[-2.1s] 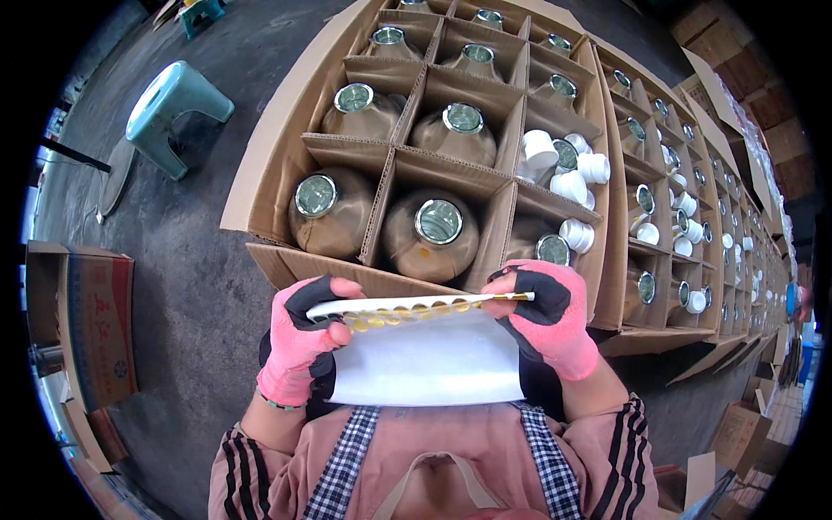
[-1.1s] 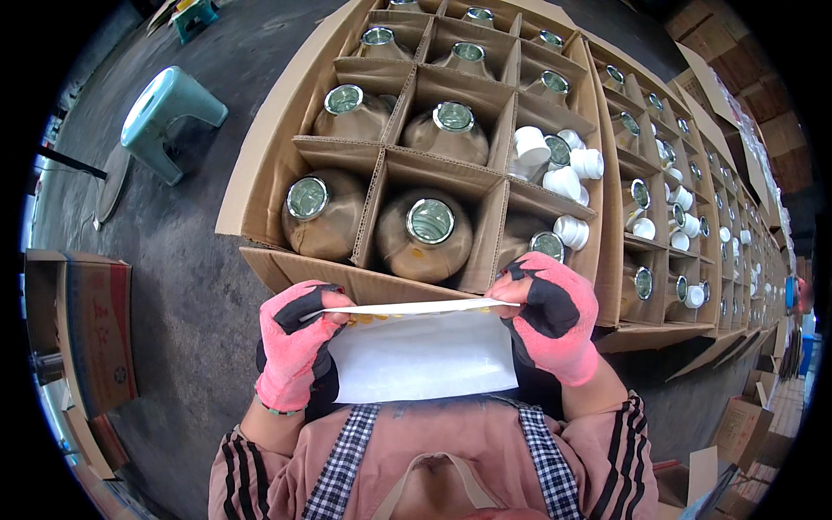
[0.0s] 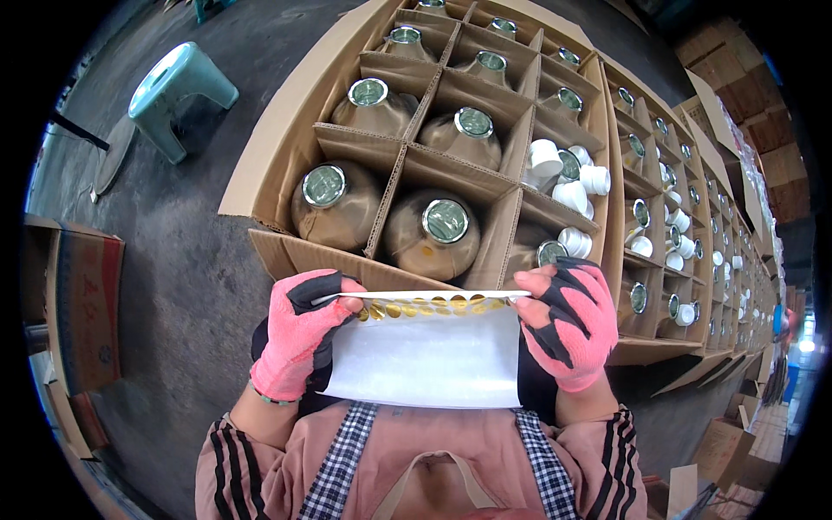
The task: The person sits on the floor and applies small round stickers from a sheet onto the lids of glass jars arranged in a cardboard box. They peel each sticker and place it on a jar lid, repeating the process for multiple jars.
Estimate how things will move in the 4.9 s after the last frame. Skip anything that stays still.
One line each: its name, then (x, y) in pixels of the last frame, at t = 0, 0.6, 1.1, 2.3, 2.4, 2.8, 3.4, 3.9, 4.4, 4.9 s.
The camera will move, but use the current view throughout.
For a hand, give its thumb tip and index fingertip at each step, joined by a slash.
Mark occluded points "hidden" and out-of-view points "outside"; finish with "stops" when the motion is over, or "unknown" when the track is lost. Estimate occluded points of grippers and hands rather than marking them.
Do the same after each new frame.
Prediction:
white sheet of round gold stickers: (425, 347) (415, 393) (390, 398) (438, 344) (438, 343) (431, 338) (426, 355) (416, 364) (423, 341) (416, 328)
round gold sticker: hidden hidden hidden hidden hidden hidden (514, 116) (491, 126) (471, 136) (455, 144)
left hand: (359, 304)/(361, 301) (404, 371)/(413, 349) (383, 381)/(389, 368) (378, 301)/(378, 295) (378, 303)/(377, 296) (375, 299)/(376, 291) (387, 306)/(388, 303) (376, 317)/(377, 314) (368, 298)/(368, 291) (366, 289)/(368, 281)
right hand: (523, 312)/(521, 301) (392, 230)/(397, 215) (335, 213)/(327, 200) (504, 314)/(518, 295) (504, 306)/(517, 288) (505, 297)/(512, 292) (512, 193)/(525, 180) (465, 152)/(460, 137) (457, 127)/(463, 106) (463, 286)/(474, 265)

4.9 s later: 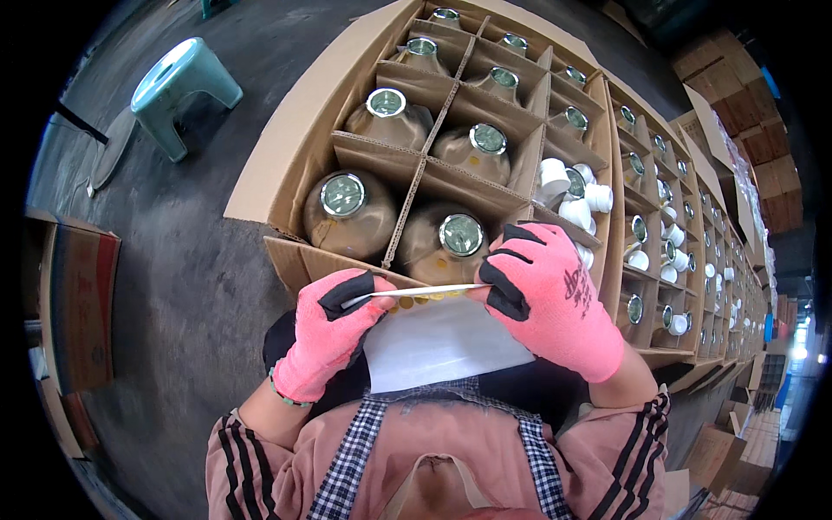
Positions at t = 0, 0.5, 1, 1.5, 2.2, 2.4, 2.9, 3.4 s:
white sheet of round gold stickers: (439, 338) (434, 332) (437, 336) (438, 317) (425, 357) (423, 353) (438, 324) (444, 329)
round gold sticker: hidden hidden hidden (513, 231) (423, 163) (405, 151) (372, 130) (372, 130)
left hand: (390, 300)/(391, 292) (378, 302)/(382, 287) (382, 297)/(385, 287) (377, 280)/(386, 277) (407, 317)/(411, 308) (403, 311)/(408, 302) (384, 290)/(388, 281) (387, 296)/(390, 283)
right hand: (484, 298)/(496, 279) (502, 297)/(508, 275) (508, 307)/(514, 296) (525, 252)/(531, 247) (393, 126)/(387, 122) (392, 124)/(383, 119) (467, 213)/(479, 161) (509, 296)/(520, 275)

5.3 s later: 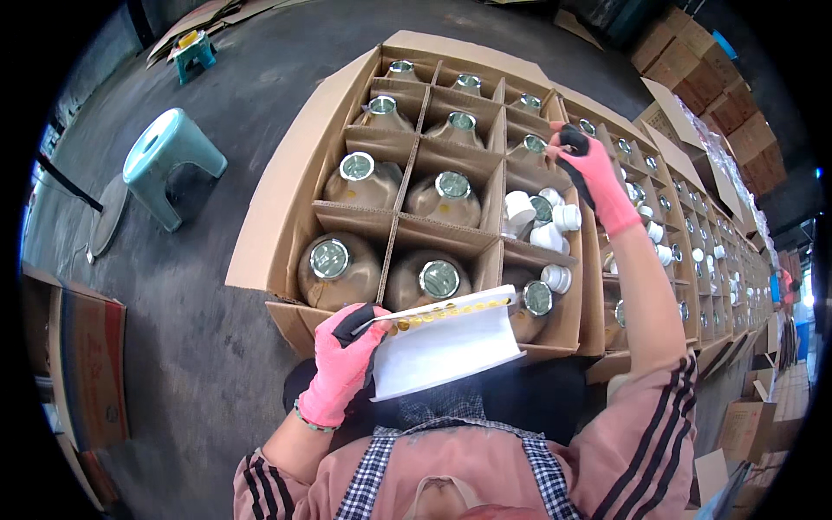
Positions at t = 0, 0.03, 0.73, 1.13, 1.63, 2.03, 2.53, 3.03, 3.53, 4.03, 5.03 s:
white sheet of round gold stickers: (445, 343) (450, 341) (446, 332) (446, 333) (439, 359) (436, 367) (438, 358) (444, 327) (443, 337) (448, 324) (436, 348)
left hand: (390, 322)/(390, 316) (395, 319)/(395, 314) (391, 315)/(394, 310) (392, 315)/(392, 308) (393, 333)/(392, 322) (391, 334)/(393, 323) (389, 320)/(390, 313) (388, 304)/(389, 297) (395, 311)/(397, 305) (398, 299)/(400, 294) (416, 327)/(410, 316)
right hand: (551, 154)/(555, 152) (550, 149)/(555, 149) (530, 150)/(524, 137) (491, 257)/(497, 233) (469, 317)/(473, 299) (474, 333)/(473, 313) (487, 315)/(476, 313) (462, 135)/(463, 126) (463, 139)/(452, 131) (456, 128)/(449, 117) (454, 322)/(455, 303)

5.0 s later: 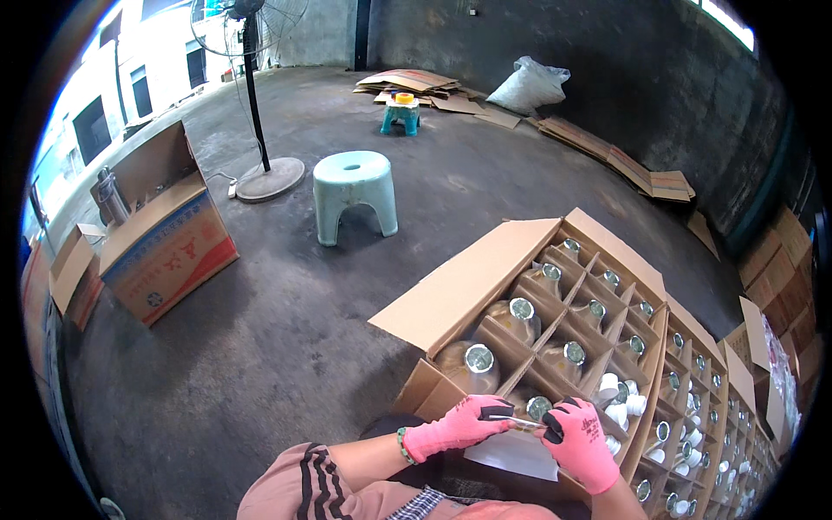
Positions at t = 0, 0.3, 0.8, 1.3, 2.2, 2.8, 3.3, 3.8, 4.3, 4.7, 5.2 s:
white sheet of round gold stickers: (515, 448) (515, 446) (512, 450) (518, 450) (514, 437) (526, 438) (527, 442) (525, 440) (527, 440) (533, 436) (535, 432)
left hand: (510, 428)/(508, 421) (509, 424)/(506, 416) (510, 434)/(506, 426) (510, 430)/(509, 420) (504, 412)/(499, 410) (504, 415)/(499, 413) (485, 432)/(494, 420) (478, 436)/(488, 422) (477, 443)/(489, 427) (487, 438)/(495, 427) (486, 437)/(500, 422)
right hand: (539, 435)/(546, 423) (535, 433)/(544, 424) (539, 439)/(548, 434) (549, 434)/(557, 425) (551, 428)/(554, 414) (647, 316)/(645, 314) (645, 358)/(646, 355) (647, 352)/(647, 349) (592, 298)/(595, 295) (540, 291)/(539, 287) (576, 253)/(580, 248)

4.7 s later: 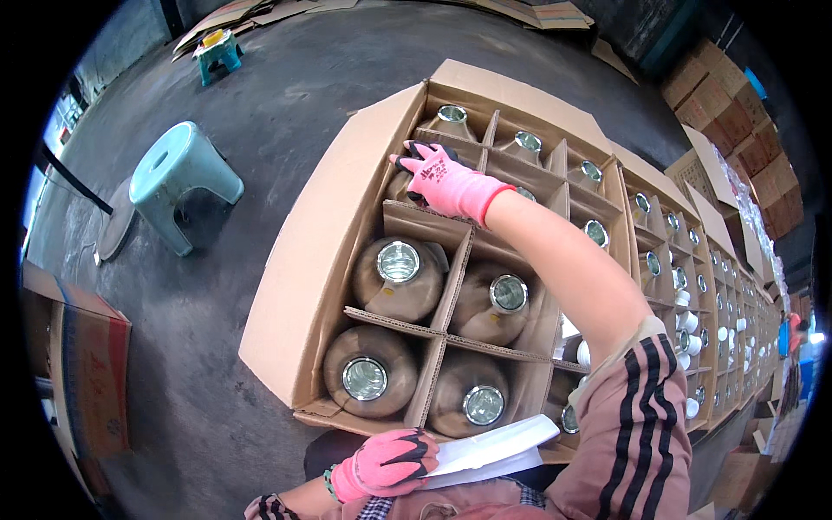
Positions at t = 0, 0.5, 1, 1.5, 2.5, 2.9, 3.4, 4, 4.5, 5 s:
white sheet of round gold stickers: (486, 451) (486, 449) (467, 481) (475, 503) (473, 409) (479, 426) (483, 425) (478, 412) stops
left hand: (429, 474)/(431, 463) (426, 471)/(434, 457) (418, 460)/(412, 449) (438, 479)/(432, 465) (418, 400)/(413, 388) (425, 414)/(419, 404) (430, 417)/(423, 404) (439, 401)/(432, 387) (448, 406)/(440, 390) (439, 395)/(436, 383)
right hand: (427, 201)/(423, 194) (453, 150)/(461, 133) (511, 459)/(520, 438) (507, 482)/(513, 467) (611, 176)/(617, 174) (571, 182)/(573, 170) (574, 164)/(573, 148) (484, 396)/(498, 374) (490, 399)/(505, 383) (489, 388)/(499, 373)

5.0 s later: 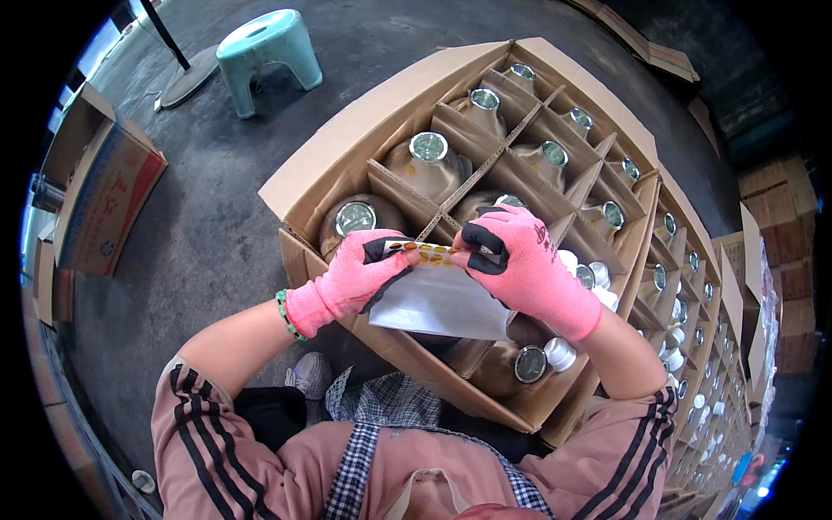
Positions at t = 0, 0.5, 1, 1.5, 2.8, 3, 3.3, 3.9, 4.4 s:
white sheet of round gold stickers: (437, 292) (434, 290) (434, 289) (454, 290) (444, 287) (437, 286) (439, 284) (434, 286) (427, 282)
right hand: (461, 261)/(475, 251) (461, 264)/(481, 255) (476, 268)/(464, 249) (598, 103)/(602, 102) (488, 210)/(501, 184) (469, 266)/(481, 249) (473, 266)/(488, 251) (459, 245)/(465, 237) (452, 254)/(449, 237)

